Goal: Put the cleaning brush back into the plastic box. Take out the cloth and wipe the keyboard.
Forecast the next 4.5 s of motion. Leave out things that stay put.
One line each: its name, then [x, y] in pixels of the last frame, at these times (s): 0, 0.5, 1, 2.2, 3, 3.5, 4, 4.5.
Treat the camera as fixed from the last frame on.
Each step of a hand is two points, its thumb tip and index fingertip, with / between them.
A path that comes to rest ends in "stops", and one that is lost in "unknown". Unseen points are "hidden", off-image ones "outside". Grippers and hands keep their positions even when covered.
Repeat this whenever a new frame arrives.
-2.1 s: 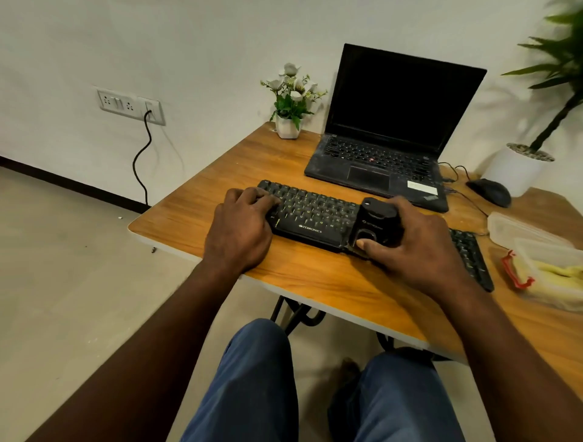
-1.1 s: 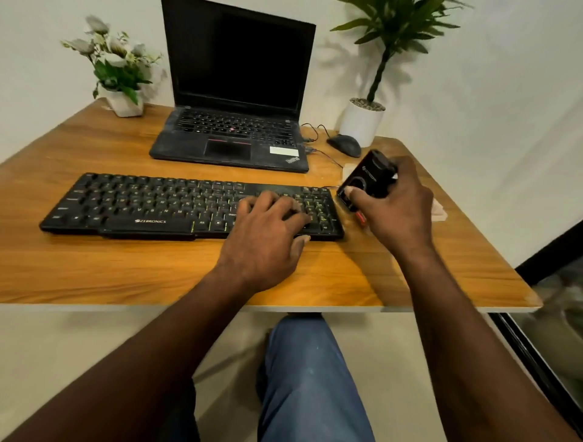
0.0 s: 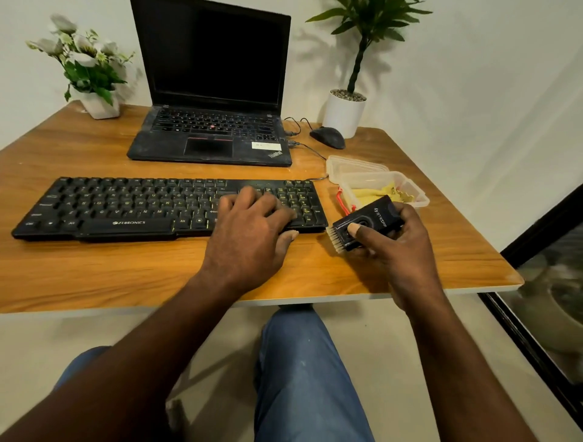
black cleaning brush: [366, 223] [373, 228] [365, 234] [374, 248] [397, 247] stops
yellow cloth: [378, 194] [378, 194] [378, 194] [378, 194] [378, 194] [377, 195] [377, 190] [334, 167]
left hand: [297, 232]/[291, 211] [371, 260]/[347, 202] [358, 256]/[342, 219] [373, 262]/[360, 207] [404, 259]/[390, 213] [363, 185]/[354, 179] [356, 185]/[356, 170] [315, 153]/[307, 150]
right hand: [353, 229]/[377, 205] [363, 229]/[383, 212] [346, 233]/[381, 213] [361, 242]/[382, 230] [420, 220]/[429, 224] [390, 193]/[386, 182] [391, 188]/[394, 186] [357, 149]/[360, 138]

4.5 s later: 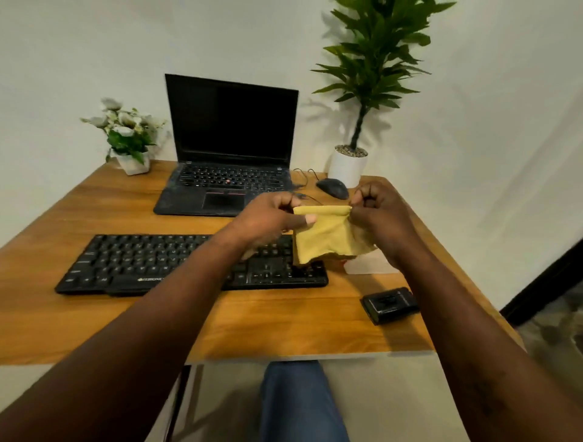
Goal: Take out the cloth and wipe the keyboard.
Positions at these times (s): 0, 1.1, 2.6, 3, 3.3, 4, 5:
yellow cloth: [330, 233] [76, 240] [136, 285] [142, 208] [92, 225] [87, 236] [97, 246]
left hand: [313, 221]/[306, 217] [82, 290]/[55, 244] [72, 288]/[70, 257] [104, 280]/[78, 230] [112, 292]/[80, 233] [110, 292]/[55, 222] [109, 291]/[88, 238]
right hand: [351, 215]/[353, 207] [89, 233]/[77, 231] [146, 309]/[129, 298] [142, 193]/[133, 188] [100, 226]/[95, 232] [94, 244]/[78, 239] [96, 259]/[87, 243]

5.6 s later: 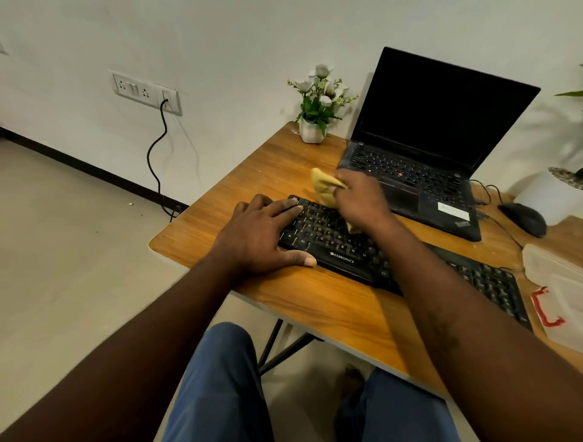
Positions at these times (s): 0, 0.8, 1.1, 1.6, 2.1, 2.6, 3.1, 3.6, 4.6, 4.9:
yellow cloth: [327, 188] [344, 205] [309, 202] [373, 259] [343, 238] [357, 199] [338, 205] [333, 210] [374, 219] [336, 213]
left hand: [315, 257]/[302, 200] [313, 262]/[299, 199] [311, 261]/[294, 207] [312, 262]/[293, 202] [351, 261]/[325, 211] [346, 255]/[319, 210] [346, 258]/[318, 212] [346, 260]/[319, 212] [347, 264]/[322, 195] [341, 262]/[315, 181]
right hand: [334, 188]/[322, 181] [355, 211]/[341, 202] [305, 217]/[294, 197] [379, 287]/[354, 267] [356, 240]/[342, 223] [365, 200]/[355, 192] [342, 201]/[332, 194] [342, 213]/[330, 206] [383, 223]/[370, 214] [315, 237]/[302, 222]

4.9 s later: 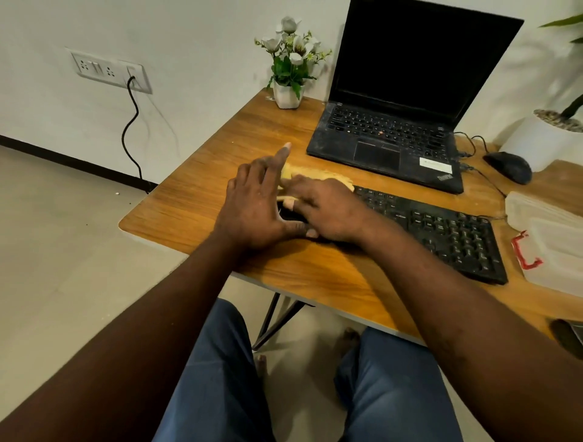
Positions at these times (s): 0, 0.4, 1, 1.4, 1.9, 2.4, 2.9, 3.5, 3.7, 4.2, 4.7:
yellow cloth: [310, 176] [380, 231] [340, 138] [366, 180] [358, 179] [354, 185] [348, 189] [407, 238] [404, 233] [416, 237] [397, 222]
left hand: [317, 225]/[284, 143] [318, 230]/[301, 172] [350, 235]/[330, 190] [348, 235]/[330, 190] [357, 236]/[338, 191] [357, 237]/[336, 187] [358, 239]/[332, 175] [355, 245]/[338, 182] [357, 245]/[340, 186] [359, 246]/[345, 193] [380, 249]/[365, 200]
right hand: [290, 202]/[276, 188] [388, 261]/[363, 248] [353, 143]/[343, 135] [387, 185]/[366, 177] [381, 180]/[358, 176] [369, 191]/[347, 180] [354, 198]/[338, 191] [388, 265]/[373, 252] [409, 244]/[404, 228] [392, 258]/[391, 244] [400, 221]/[399, 213]

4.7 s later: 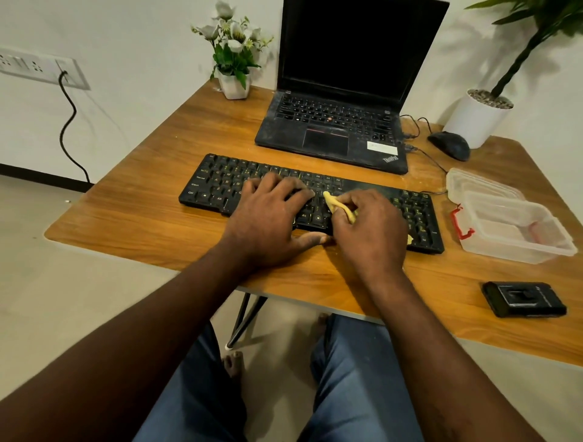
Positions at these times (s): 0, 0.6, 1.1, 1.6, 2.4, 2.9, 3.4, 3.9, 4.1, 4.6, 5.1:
yellow cloth: [340, 206] [299, 164] [355, 177] [349, 176] [355, 179] [370, 183] [380, 180] [380, 184] [383, 189] [390, 189] [385, 195]
left hand: [325, 233]/[309, 187] [321, 224]/[304, 189] [326, 227]/[311, 188] [330, 228]/[317, 185] [331, 226]/[317, 185] [340, 229]/[319, 189] [359, 236]/[353, 195] [358, 233]/[356, 200] stops
right hand: [341, 204]/[341, 197] [304, 163]/[292, 163] [359, 173]/[350, 166] [350, 171]/[347, 165] [359, 178]/[357, 173] [375, 183]/[370, 177] [388, 178]/[379, 171] [388, 192]/[376, 186] [392, 196]/[381, 190] [401, 196]/[392, 187] [400, 206]/[384, 199]

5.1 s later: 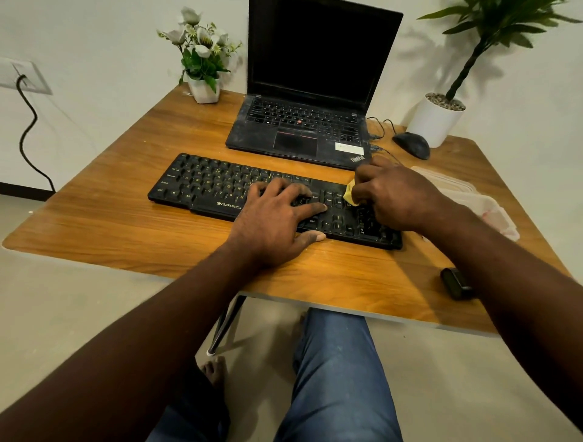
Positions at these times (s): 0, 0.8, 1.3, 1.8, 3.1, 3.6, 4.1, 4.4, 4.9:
yellow cloth: [351, 192] [354, 219] [316, 203] [326, 210] [336, 197] [323, 205] [365, 253] [363, 262] [363, 257]
left hand: [324, 229]/[323, 199] [324, 228]/[306, 186] [323, 229]/[302, 184] [321, 233]/[310, 185] [329, 235]/[320, 207] [318, 230]/[314, 213] stops
right hand: [365, 203]/[350, 196] [333, 181]/[326, 172] [324, 211]/[309, 198] [336, 234]/[320, 225] [335, 205]/[329, 199] [328, 202]/[318, 200] [354, 223]/[343, 214] [353, 219]/[346, 211] [352, 207]/[349, 206]

